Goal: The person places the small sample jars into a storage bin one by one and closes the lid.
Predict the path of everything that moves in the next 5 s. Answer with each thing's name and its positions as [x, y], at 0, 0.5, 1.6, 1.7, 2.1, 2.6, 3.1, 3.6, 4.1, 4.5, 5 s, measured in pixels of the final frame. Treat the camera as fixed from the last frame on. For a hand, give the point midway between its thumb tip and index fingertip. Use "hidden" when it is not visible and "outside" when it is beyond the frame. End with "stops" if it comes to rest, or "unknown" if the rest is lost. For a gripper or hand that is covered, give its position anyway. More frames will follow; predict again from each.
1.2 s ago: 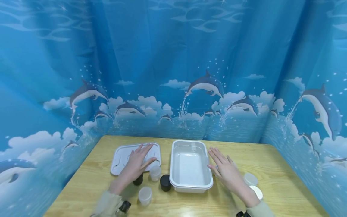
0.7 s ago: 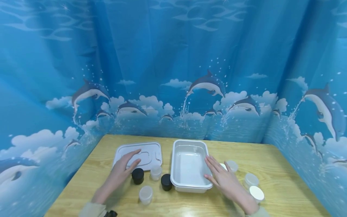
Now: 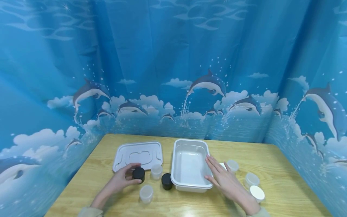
small black jar: [139, 175] [140, 168] [183, 159] [187, 160] [197, 168] [200, 177] [201, 181] stops
left hand: [141, 173] [141, 166] [185, 158] [188, 160] [198, 169] [201, 179] [203, 174] [185, 155] [160, 158] [150, 174] [149, 194]

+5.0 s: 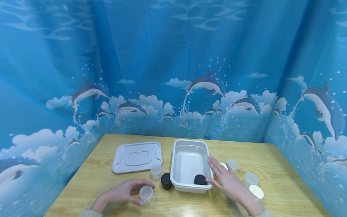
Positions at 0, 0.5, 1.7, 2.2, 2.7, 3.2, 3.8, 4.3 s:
small translucent jar: [146, 194] [150, 185] [185, 155] [195, 164] [196, 168] [199, 171] stops
left hand: [148, 194] [154, 183] [189, 153] [198, 165] [198, 167] [200, 164] [191, 149] [169, 145]

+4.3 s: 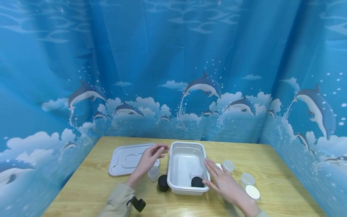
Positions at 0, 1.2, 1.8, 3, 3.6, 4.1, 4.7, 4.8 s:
small translucent jar: [153, 174] [153, 171] [158, 157] [189, 158] [189, 162] [195, 161] stops
left hand: [166, 147] [154, 170] [159, 155] [190, 158] [190, 162] [193, 160] [187, 148] [183, 146]

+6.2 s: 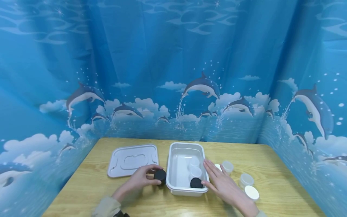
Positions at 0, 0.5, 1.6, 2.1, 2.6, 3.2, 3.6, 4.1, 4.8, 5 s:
small black jar: [160, 177] [160, 156] [183, 155] [185, 155] [185, 158] [184, 158] [187, 156] [192, 155] stops
left hand: [162, 176] [162, 153] [185, 154] [185, 155] [185, 157] [182, 155] [185, 154] [190, 153] [186, 148] [182, 146]

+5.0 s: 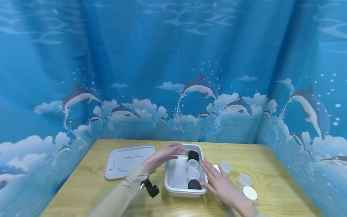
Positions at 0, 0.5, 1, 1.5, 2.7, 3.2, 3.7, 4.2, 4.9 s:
small white jar: [250, 194] [250, 194] [250, 194] [250, 194] [249, 194] [251, 194] [255, 186] [243, 172] [209, 162]
left hand: [181, 146] [170, 150] [170, 165] [170, 168] stops
right hand: [201, 173] [201, 173] [201, 173] [202, 173] [252, 187] [250, 191] [254, 183] [242, 170] [207, 160]

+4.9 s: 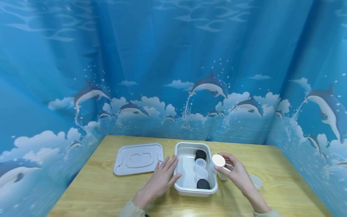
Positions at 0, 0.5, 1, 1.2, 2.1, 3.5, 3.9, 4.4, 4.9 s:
small white jar: [218, 162] [193, 169] [186, 176] [186, 179] [186, 182] stops
small translucent jar: [256, 183] [256, 183] [256, 183] [256, 183] [256, 183] [256, 183] [255, 183] [253, 178] [242, 167]
right hand: [216, 160] [191, 168] [184, 177] [183, 180] [183, 176] [248, 170] [252, 179] [251, 176] [240, 166]

